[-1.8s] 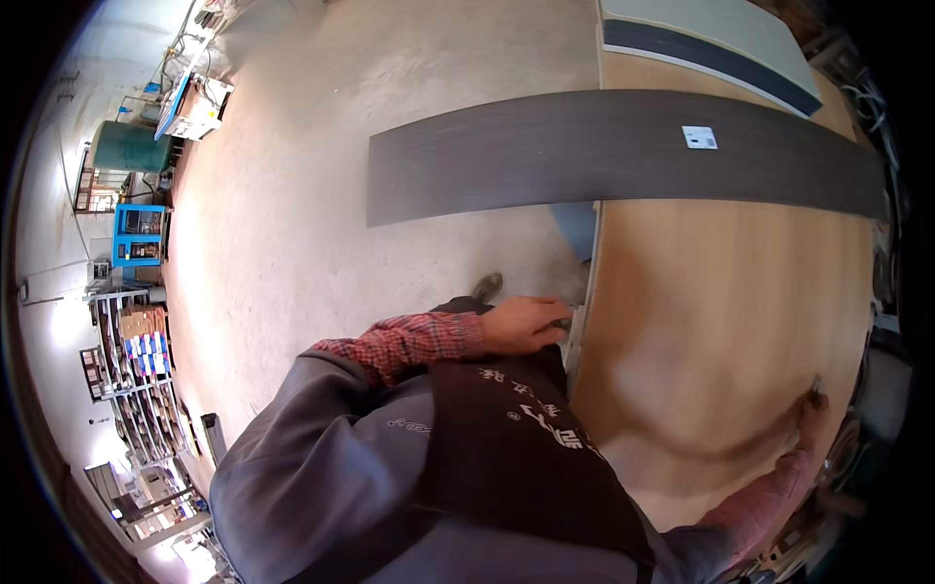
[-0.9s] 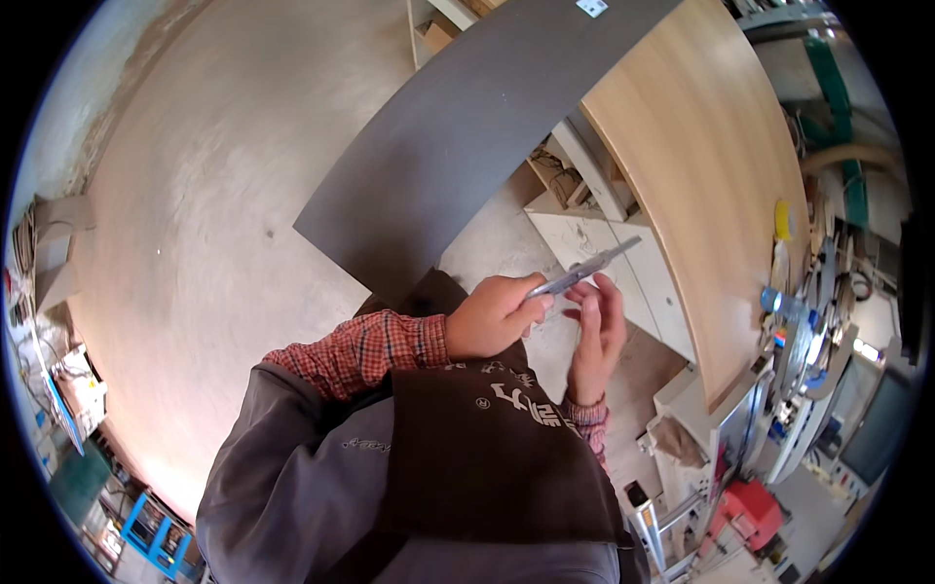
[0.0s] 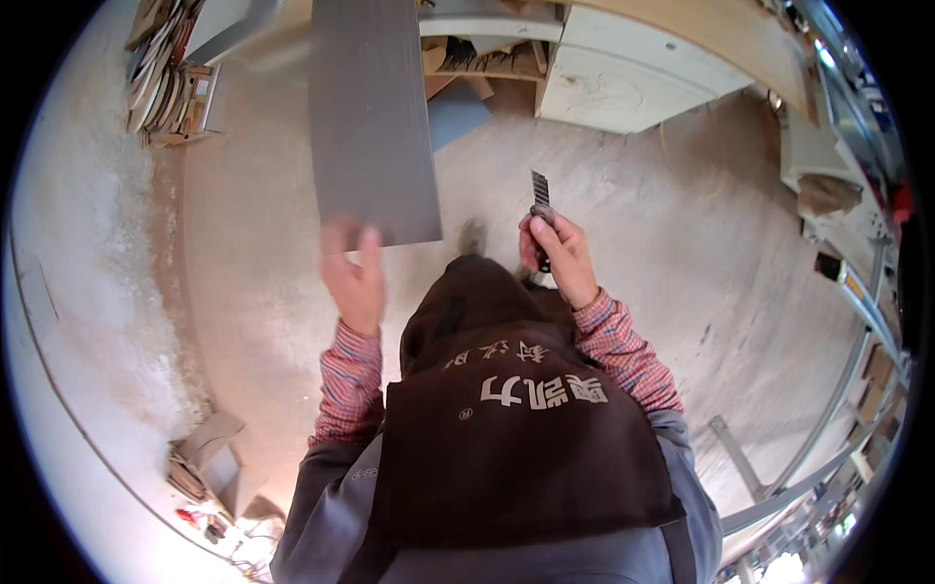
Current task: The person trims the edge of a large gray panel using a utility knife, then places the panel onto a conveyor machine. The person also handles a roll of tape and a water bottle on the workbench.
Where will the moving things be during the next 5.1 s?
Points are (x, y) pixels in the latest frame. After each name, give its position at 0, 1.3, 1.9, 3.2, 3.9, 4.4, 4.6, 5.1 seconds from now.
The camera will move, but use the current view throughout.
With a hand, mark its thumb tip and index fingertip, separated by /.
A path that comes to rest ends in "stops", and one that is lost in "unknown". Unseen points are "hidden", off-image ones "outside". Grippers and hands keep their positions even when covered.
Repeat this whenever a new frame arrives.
long dark gray panel: (371, 95) (353, 90) (370, 111) (358, 110) (361, 107) (358, 106) (355, 103) (341, 91)
metal utility knife: (542, 216) (428, 256) (426, 259) (418, 266) (416, 261) (422, 256) (419, 254) (411, 257)
left hand: (370, 231)/(356, 219) (309, 190)/(335, 189) (419, 93)/(429, 84) (444, 79)/(437, 80) (448, 75)/(436, 79) (449, 72)/(435, 77) (442, 70)/(434, 73) (437, 25)/(425, 34)
right hand: (535, 223)/(522, 231) (424, 272)/(434, 256) (425, 274)/(436, 257) (420, 272)/(429, 267) (422, 253)/(431, 250) (412, 257)/(408, 247) (417, 255)/(417, 246) (417, 255)/(425, 244)

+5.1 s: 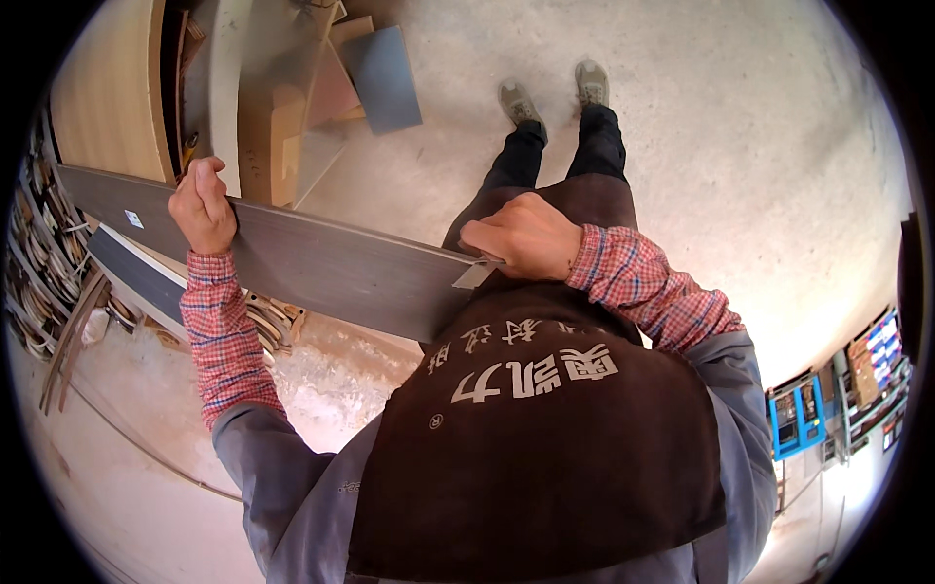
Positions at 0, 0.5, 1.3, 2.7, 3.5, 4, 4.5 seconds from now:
long dark gray panel: (275, 253) (272, 251) (262, 248) (354, 244) hidden hidden (340, 187)
metal utility knife: (489, 264) (489, 262) (476, 261) (429, 251) (403, 188) (395, 178) (407, 177)
left hand: (202, 161)/(219, 162) (204, 161)/(219, 162) (180, 161)/(194, 161) (196, 167)/(202, 169) (195, 123)/(188, 127) (192, 119)/(195, 117) (205, 168)/(186, 155)
right hand: (493, 251)/(484, 240) (481, 244)/(485, 231) (486, 246)/(478, 230) (433, 259)/(444, 247) (422, 204)/(428, 190) (423, 193)/(427, 178) (428, 189)/(431, 175)

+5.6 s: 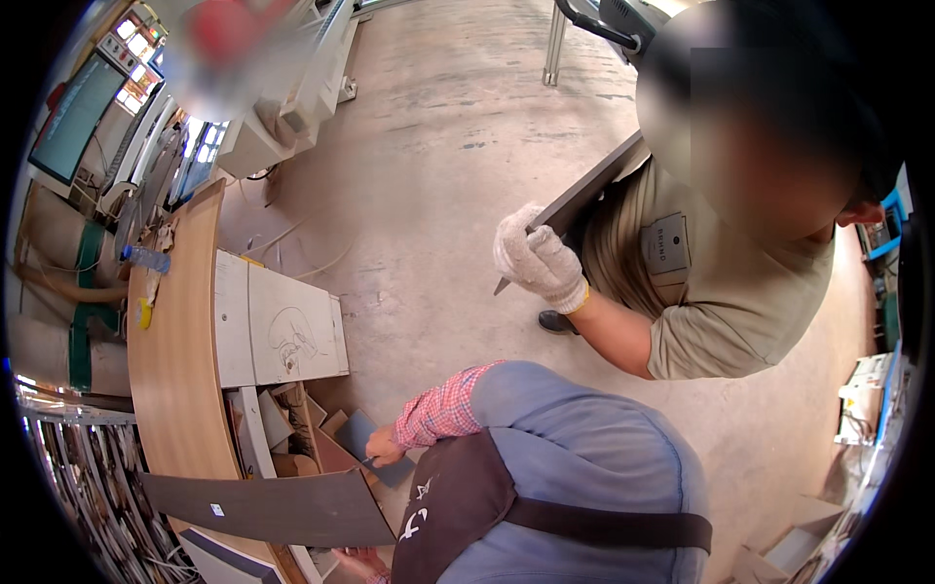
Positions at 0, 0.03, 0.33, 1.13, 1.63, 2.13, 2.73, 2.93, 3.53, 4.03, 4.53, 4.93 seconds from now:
metal utility knife: (368, 461) (368, 462) (369, 463) (370, 465) (372, 463) (382, 453) (396, 475) (382, 475) (396, 481) (392, 490) (369, 497) (368, 491)
left hand: (326, 533)/(332, 523) (326, 532)/(332, 523) (329, 532)/(335, 521) (331, 530)/(336, 518) (334, 533)/(338, 521) (363, 527)/(353, 535) (417, 507)/(420, 493) (406, 509)/(410, 497) (423, 517)/(415, 512) (422, 528)/(419, 519) (425, 533)/(422, 524) (420, 525)/(413, 517)
right hand: (379, 466)/(384, 460) (379, 466)/(383, 460) (379, 466)/(384, 460) (380, 470)/(384, 463) (381, 468)/(384, 463) (387, 455)/(390, 452) (397, 469)/(393, 465) (392, 473)/(390, 468) (397, 473)/(394, 473) (392, 485)/(387, 480) (369, 493)/(366, 482) (371, 494)/(367, 491)

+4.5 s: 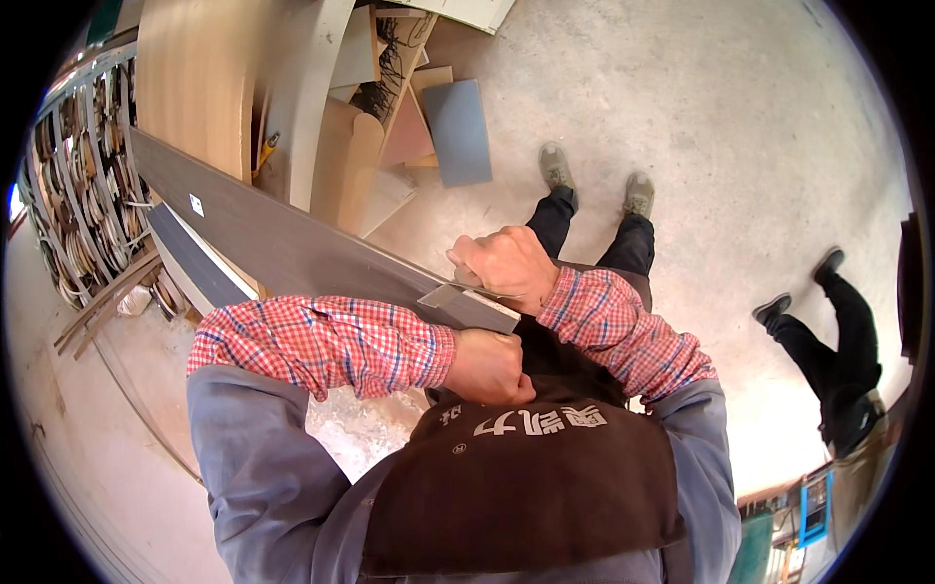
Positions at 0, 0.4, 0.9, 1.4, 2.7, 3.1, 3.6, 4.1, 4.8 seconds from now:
metal utility knife: (459, 283) (467, 279) (472, 285) (451, 245) (499, 327) (480, 317) (434, 299) (347, 247) (352, 238)
left hand: (501, 386)/(508, 375) (506, 375)/(508, 367) (518, 374)/(519, 363) (518, 390)/(525, 374) (509, 385)/(515, 372) (513, 388)/(519, 373) (509, 385)/(515, 369) (506, 393)/(515, 375) (520, 389)/(521, 376)
right hand: (463, 275)/(469, 256) (470, 287)/(467, 279) (480, 277)/(491, 265) (452, 253)/(469, 254) (508, 316)/(504, 302) (488, 307)/(485, 290) (450, 283)/(450, 269) (372, 242)/(375, 235) (377, 245)/(384, 243)

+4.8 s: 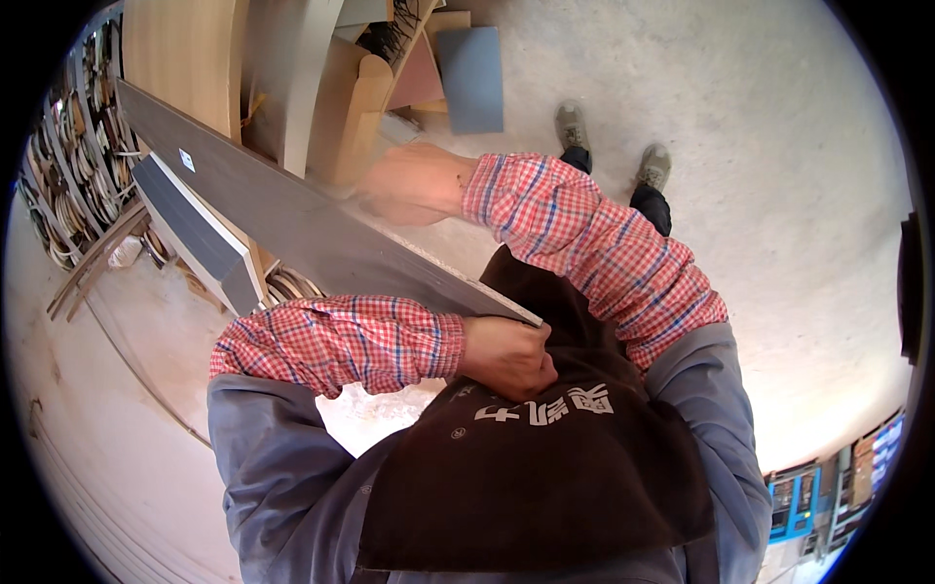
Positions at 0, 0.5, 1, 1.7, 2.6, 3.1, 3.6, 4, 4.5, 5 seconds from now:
long dark gray panel: (278, 216) (286, 220) (287, 219) (287, 217) (292, 199) (206, 221) (263, 164) (279, 174) (316, 174) (309, 176)
metal utility knife: (355, 196) (522, 289) (494, 280) (496, 280) (394, 192) (586, 25) hidden hidden hidden hidden
thin gray edge banding strip: (448, 224) (448, 224) (448, 224) (448, 224) (448, 224) (448, 224) (448, 224) (445, 214) (440, 201) (407, 181)
left hand: (523, 365)/(526, 353) (524, 369)/(536, 354) (523, 369)/(535, 354) (523, 369)/(531, 353) (551, 368)/(545, 354) (509, 307)/(505, 308) (266, 214)/(251, 221) (271, 208)/(258, 220) (257, 193)/(244, 206) (253, 188)/(240, 204)
right hand: (383, 205)/(390, 201) (529, 274)/(529, 268) (516, 268)/(512, 259) (509, 272)/(509, 259) (418, 189)/(419, 185) (586, 60)/(587, 38) unknown

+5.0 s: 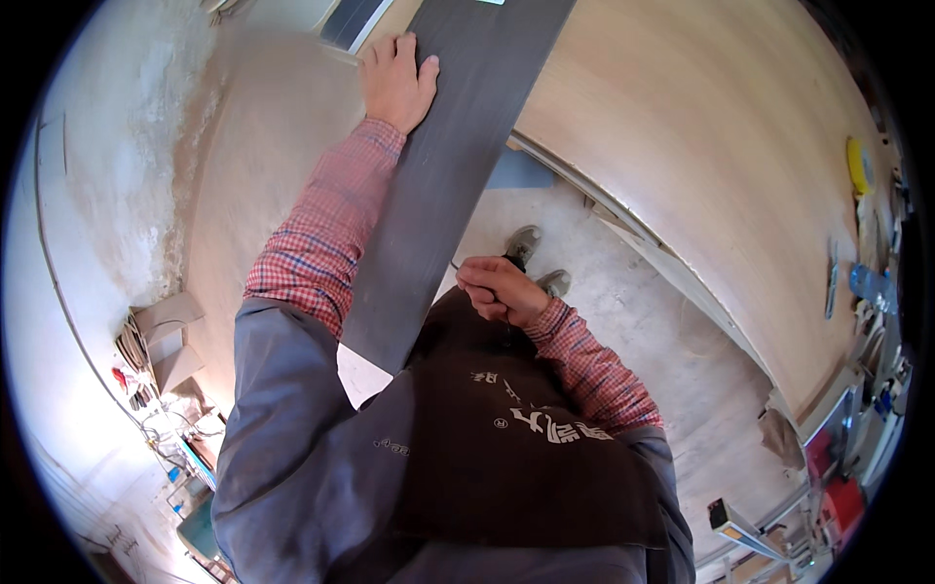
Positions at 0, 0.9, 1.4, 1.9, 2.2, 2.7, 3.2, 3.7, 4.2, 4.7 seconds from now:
long dark gray panel: (446, 131) (450, 128) (493, 87) (501, 70) (535, 54) (574, 40) (591, 46) (578, 51) (599, 28) (604, 39)
thin gray edge banding strip: (459, 269) (599, 246) (662, 204) (532, 148) (520, 133) (572, 126) (589, 153) (806, 182) (757, 149) (642, 57)
left hand: (436, 55)/(417, 28) (468, 33)/(444, 2) (478, 56)/(454, 19) (460, 92)/(440, 55) (504, 43)/(485, 5) outside outside outside (600, 11)/outside (599, 47)/outside
right hand: (462, 269)/(469, 286) (630, 287)/(632, 299) (753, 245)/(796, 215) (545, 165)/(545, 157) (542, 193)/(544, 195) (537, 164)/(546, 135) (564, 217)/(566, 212) (778, 235)/(776, 226) (849, 155)/(841, 145) (661, 99)/(662, 82)

